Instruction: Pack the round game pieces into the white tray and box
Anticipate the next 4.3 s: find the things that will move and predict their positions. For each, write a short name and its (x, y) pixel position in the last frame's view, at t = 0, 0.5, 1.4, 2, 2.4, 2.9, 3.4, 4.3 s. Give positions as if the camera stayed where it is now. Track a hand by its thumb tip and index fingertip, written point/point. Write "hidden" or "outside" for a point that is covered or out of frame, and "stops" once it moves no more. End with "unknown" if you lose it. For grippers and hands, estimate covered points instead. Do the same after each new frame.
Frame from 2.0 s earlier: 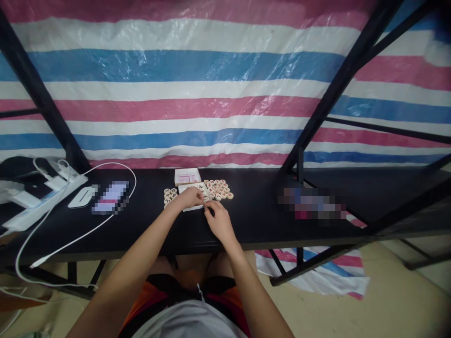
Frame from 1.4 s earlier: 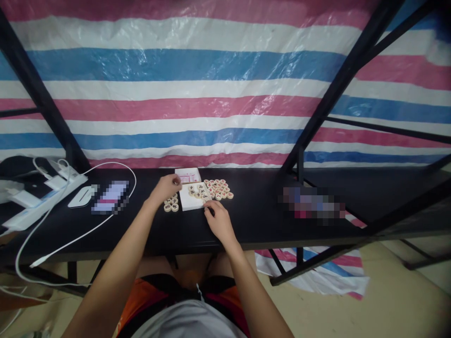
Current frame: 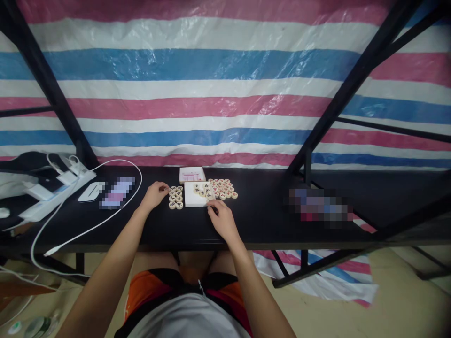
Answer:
round wooden game piece: hidden hidden hidden hidden hidden (195, 188) (196, 187) (174, 183)
left hand: (169, 190)/(170, 190) (171, 190)/(173, 189) (179, 214)/(178, 186) (186, 211)/(179, 182) (188, 210)/(181, 182) (168, 184)/(170, 182) (197, 190)/(197, 190) (176, 185)/(177, 181)

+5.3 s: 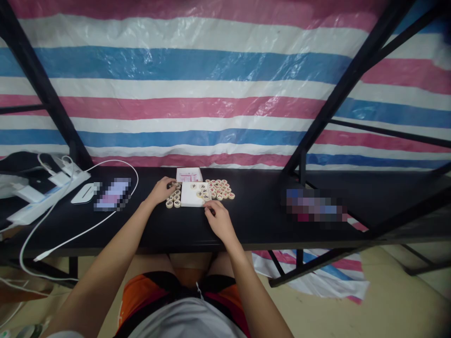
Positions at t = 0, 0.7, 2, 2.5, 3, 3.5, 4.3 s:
round wooden game piece: (174, 185) (164, 193) hidden hidden hidden hidden hidden
round wooden game piece: hidden hidden hidden (193, 186) (193, 186) (193, 186) (175, 182)
left hand: (176, 185)/(178, 182) (164, 195)/(165, 192) (180, 189)/(180, 184) (178, 215)/(171, 186) (181, 207)/(173, 183) (188, 188)/(188, 182) (175, 182)/(177, 181)

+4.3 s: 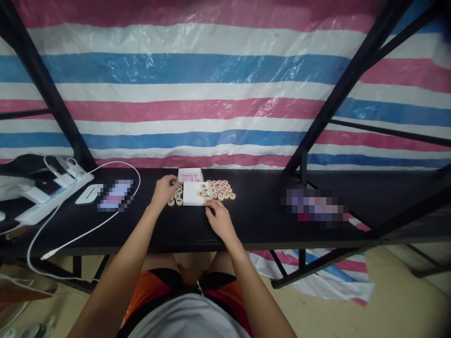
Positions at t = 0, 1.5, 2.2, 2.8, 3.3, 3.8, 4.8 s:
round wooden game piece: (175, 182) (164, 196) (165, 197) (165, 197) (165, 197) hidden hidden
round wooden game piece: hidden hidden hidden (208, 196) (205, 194) (181, 180) (163, 203)
left hand: (176, 183)/(177, 182) (164, 199)/(168, 191) (204, 194)/(208, 193) (205, 197)/(211, 199) (203, 196)/(206, 197) (184, 184)/(185, 178) (162, 206)/(165, 204)
right hand: (208, 209)/(202, 206) (207, 209)/(202, 207) (211, 210)/(204, 207) (210, 209)/(204, 207) (210, 209)/(204, 207) (210, 208)/(203, 206) (202, 197)/(204, 198)

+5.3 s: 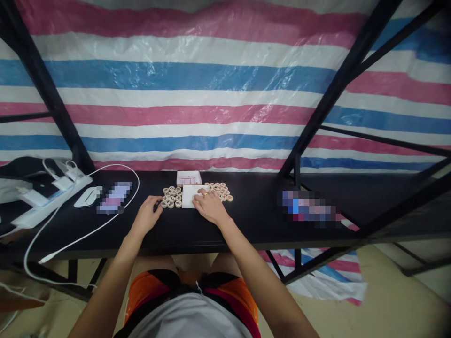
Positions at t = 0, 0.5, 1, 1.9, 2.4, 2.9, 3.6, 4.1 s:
left hand: (161, 205)/(164, 200) (161, 206)/(165, 200) (161, 209)/(164, 207) (190, 210)/(197, 207) unknown
right hand: (194, 201)/(196, 201) (195, 202)/(196, 201) (196, 201)/(199, 202) (195, 201)/(197, 200) (200, 201)/(198, 197) (204, 211)/(195, 208) (192, 224)/(190, 203) (193, 221)/(189, 205)

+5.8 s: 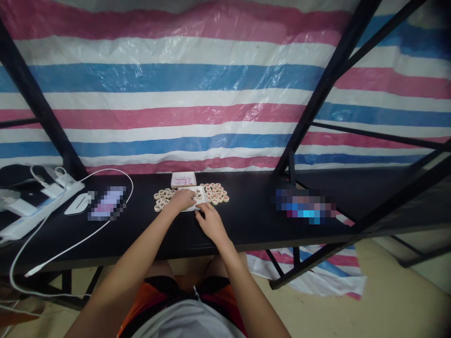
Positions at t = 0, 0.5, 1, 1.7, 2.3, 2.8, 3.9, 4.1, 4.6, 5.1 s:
round wooden game piece: (192, 199) (144, 197) (153, 200) hidden hidden hidden hidden hidden hidden hidden
round wooden game piece: (199, 195) (199, 195) (199, 195) (197, 195) (189, 191) (146, 207) (151, 207) stops
round wooden game piece: (198, 190) (198, 190) (198, 190) (198, 190) (198, 190) (198, 190) (198, 189) (198, 189) (161, 180) (151, 192)
left hand: (195, 201)/(196, 198) (147, 196)/(149, 193) (154, 198)/(156, 200) (198, 196)/(200, 195) (190, 192)/(191, 190) (150, 209)/(150, 208) (197, 193)/(200, 192) (196, 193)/(200, 190) (164, 183)/(166, 182) (151, 191)/(154, 191)

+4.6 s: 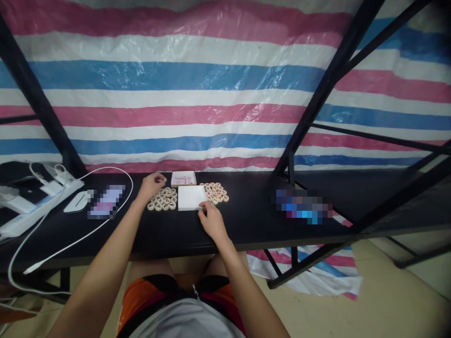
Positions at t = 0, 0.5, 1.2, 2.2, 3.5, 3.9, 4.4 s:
round wooden game piece: (161, 179) (151, 191) stops
left hand: (164, 182)/(166, 181) (151, 190)/(154, 190) (154, 191)/(156, 190) (186, 210)/(190, 211) (181, 223)/(181, 226) (181, 223)/(179, 229) (181, 223)/(179, 229)
right hand: (201, 210)/(198, 208) (202, 210)/(198, 208) (233, 186)/(228, 183) (229, 191)/(226, 189) (209, 230)/(211, 236) (188, 183)/(188, 182) (181, 182)/(186, 177)

